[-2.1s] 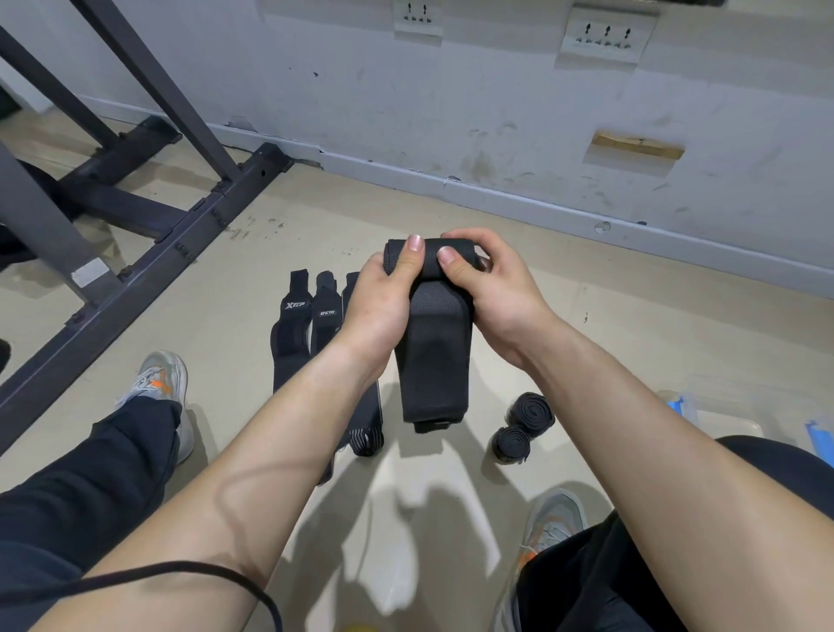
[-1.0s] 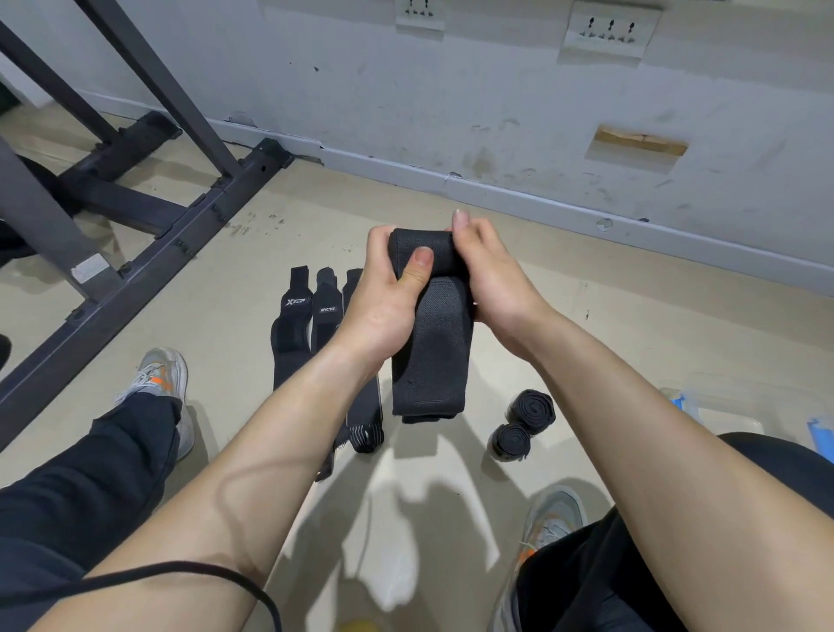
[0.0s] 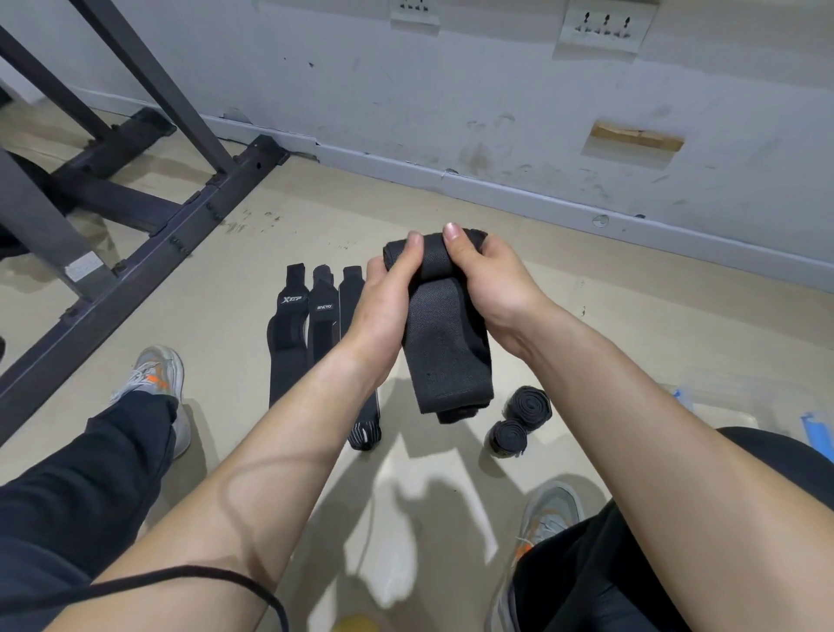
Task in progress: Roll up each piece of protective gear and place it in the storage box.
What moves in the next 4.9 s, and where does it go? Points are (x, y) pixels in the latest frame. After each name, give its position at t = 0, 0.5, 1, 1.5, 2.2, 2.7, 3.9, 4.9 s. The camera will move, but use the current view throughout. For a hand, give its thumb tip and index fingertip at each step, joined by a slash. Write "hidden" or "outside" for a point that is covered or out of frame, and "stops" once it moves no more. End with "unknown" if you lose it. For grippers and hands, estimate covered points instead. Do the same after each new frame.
plain black wrist wrap: (443, 317) (433, 313) (426, 312) (444, 298) (465, 302) (476, 292) (453, 301) (431, 322)
left hand: (427, 231)/(423, 253) (418, 249)/(416, 254) (421, 250)/(415, 255) (428, 243)/(416, 261) (471, 337)/(475, 333) (450, 317)/(453, 323) (449, 284)/(424, 264) (421, 247)/(427, 251)
right hand: (439, 222)/(427, 254) (426, 228)/(428, 256) (431, 235)/(422, 257) (448, 226)/(434, 241) (484, 210)/(481, 228) (524, 186)/(519, 208) (457, 210)/(450, 218) (424, 243)/(430, 239)

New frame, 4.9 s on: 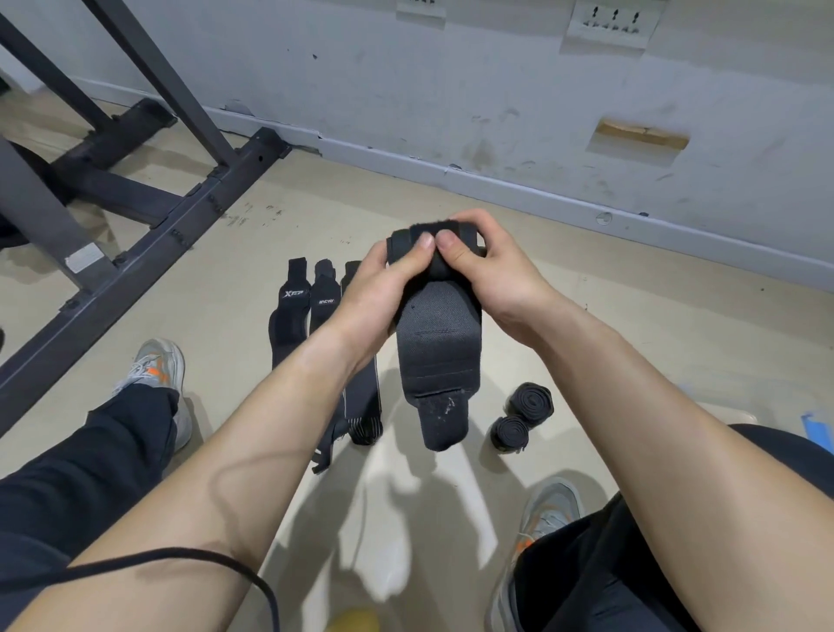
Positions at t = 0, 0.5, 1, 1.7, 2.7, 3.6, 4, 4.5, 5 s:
plain black wrist wrap: (438, 317) (435, 310) (428, 302) (436, 305) (405, 269) (404, 260) (420, 284) (439, 288) (443, 306)
left hand: (430, 241)/(434, 245) (432, 269)/(414, 233) (415, 238)/(423, 249) (434, 272)/(434, 259) (369, 233)/(389, 244) (392, 247)/(367, 237) (412, 276)/(419, 249) (422, 262)/(440, 270) (438, 287)/(413, 258)
right hand: (432, 236)/(439, 233) (428, 219)/(426, 241) (427, 251)/(435, 228) (427, 242)/(442, 256) (423, 281)/(442, 290) (430, 271)/(427, 275) (459, 302)/(429, 272) (440, 260)/(454, 268) (427, 268)/(451, 265)

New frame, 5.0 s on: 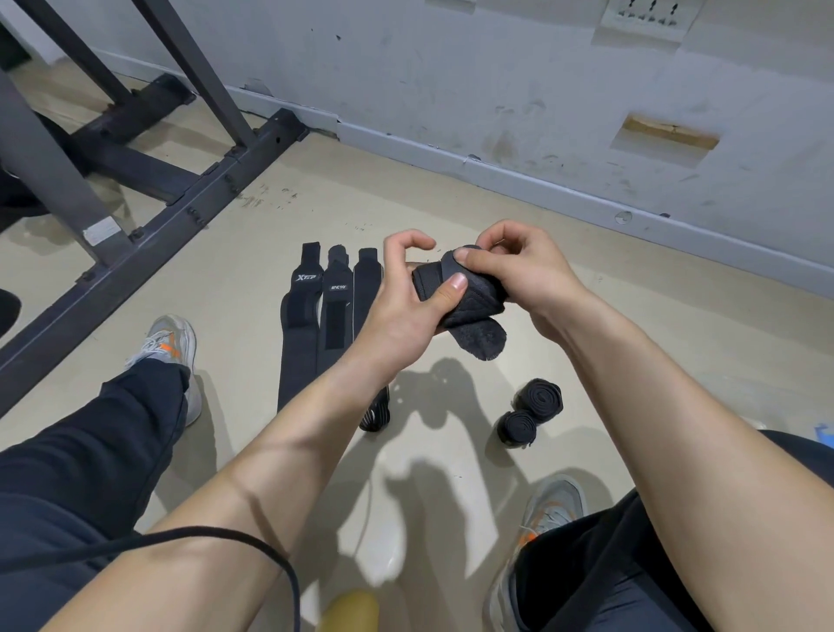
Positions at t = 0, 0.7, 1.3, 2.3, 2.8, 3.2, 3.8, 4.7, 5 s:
plain black wrist wrap: (467, 295) (427, 254) (465, 295) (456, 307) (489, 350) (499, 357) (506, 371) stops
black wrap with gray-striped end: (366, 297) (366, 297) (366, 297) (366, 297) (366, 297) (366, 297) (366, 297) (333, 307) (332, 304)
left hand: (463, 275)/(439, 244) (409, 232)/(420, 237) (461, 270)/(468, 258) (443, 285)/(451, 300) (477, 339)/(484, 343) (489, 371)/(488, 367) (486, 374)/(490, 369) (358, 397)/(353, 388) (359, 398)/(352, 390)
right hand: (452, 255)/(477, 253) (458, 304)/(440, 274) (466, 273)/(465, 268) (443, 323)/(446, 293) (493, 335)/(492, 344) (497, 350)/(510, 357) (521, 348)/(527, 360) (384, 391)/(384, 392) (379, 390)/(382, 398)

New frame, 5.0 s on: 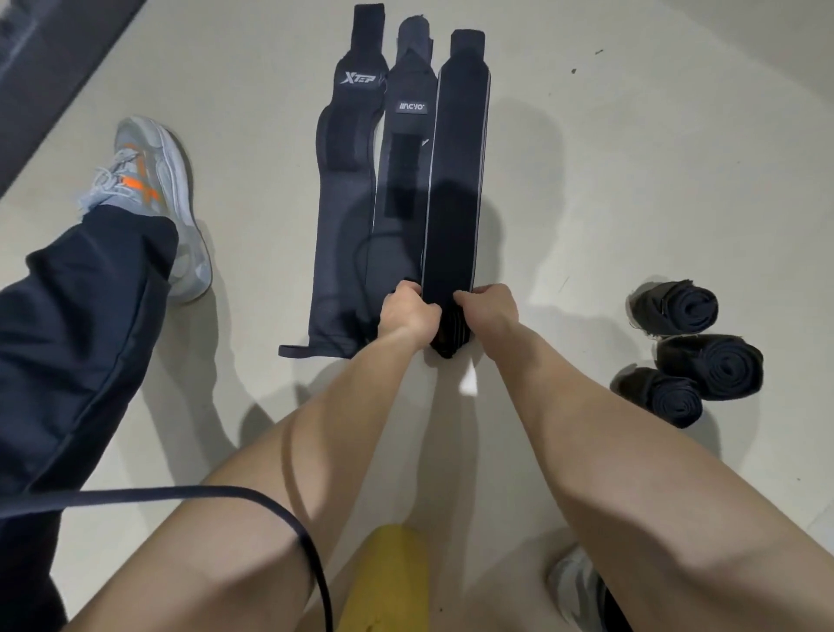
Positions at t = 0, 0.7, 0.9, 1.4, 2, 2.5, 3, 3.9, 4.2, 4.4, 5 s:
black wrap with gray-striped end: (455, 195) (490, 226) (520, 250) (823, 310) (729, 197) (685, 260) (701, 244) (686, 278) (679, 266) (684, 243) (673, 258)
left hand: (429, 305)/(417, 287) (501, 294)/(500, 305) (535, 295)/(530, 310) unknown
right hand: (460, 300)/(463, 314) (527, 285)/(521, 301) (586, 267)/(592, 251) unknown

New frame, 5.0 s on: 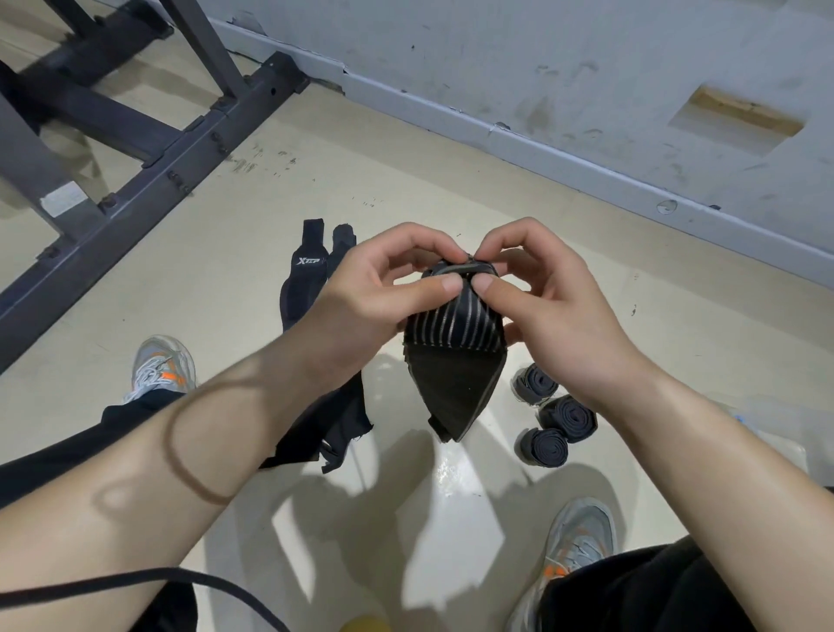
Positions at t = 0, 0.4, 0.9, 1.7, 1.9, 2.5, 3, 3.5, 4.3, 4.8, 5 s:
black wrap with gray-striped end: (455, 345) (452, 340) (449, 329) (435, 336) (440, 332) (437, 335) (434, 331) (444, 331) (442, 334) (451, 329) (457, 332)
left hand: (461, 283)/(465, 260) (446, 285)/(442, 259) (430, 281)/(433, 262) (435, 283)/(438, 266) (437, 280)/(440, 264) (443, 272)/(455, 280) (444, 288)/(436, 248) (445, 285)/(440, 263) (448, 295)/(443, 268) stops
right hand: (475, 276)/(479, 266) (475, 285)/(478, 273) (474, 287)/(469, 273) (455, 284)/(469, 271) (466, 287)/(458, 265) (473, 293)/(462, 279) (451, 284)/(446, 277) (457, 286)/(467, 263) (468, 292)/(456, 275) (457, 301)/(468, 270) (465, 295)/(473, 270)

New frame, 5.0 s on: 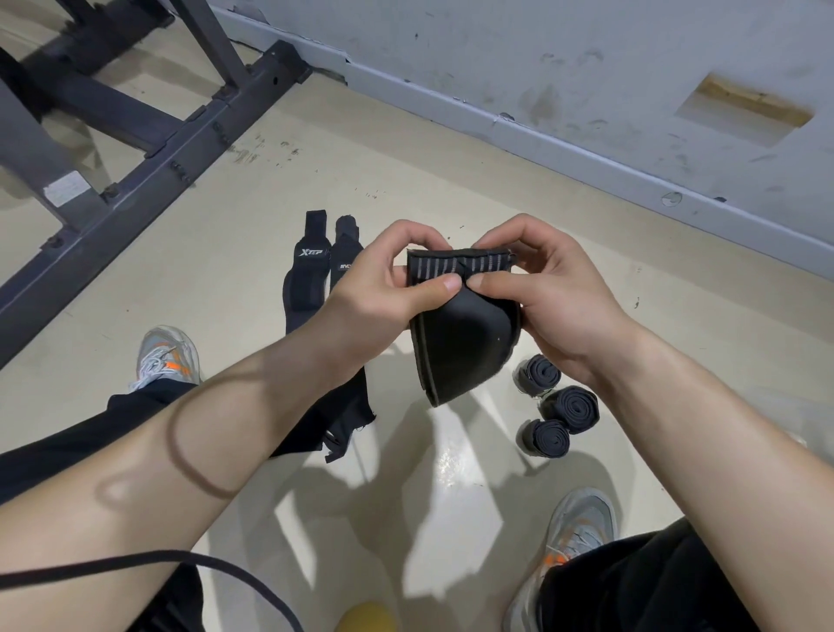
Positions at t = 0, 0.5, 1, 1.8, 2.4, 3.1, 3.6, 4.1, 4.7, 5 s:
black wrap with gray-striped end: (463, 319) (444, 328) (464, 315) (455, 318) (447, 330) (437, 322) (461, 319) (450, 338) (448, 326) (444, 336)
left hand: (456, 282)/(450, 260) (456, 282)/(447, 262) (451, 278)/(448, 269) (452, 282)/(437, 266) (450, 259)/(458, 277) (426, 250)/(419, 242) (461, 286)/(438, 261) (452, 285)/(439, 273) (462, 258)/(465, 285) (459, 275)/(437, 267)
right hand: (470, 283)/(478, 257) (474, 288)/(463, 263) (465, 264)/(466, 268) (459, 254)/(455, 260) (455, 281)/(459, 259) (452, 259)/(441, 273) (482, 247)/(474, 273) (469, 259)/(465, 289) (474, 259)/(469, 267) (465, 257)/(456, 269)

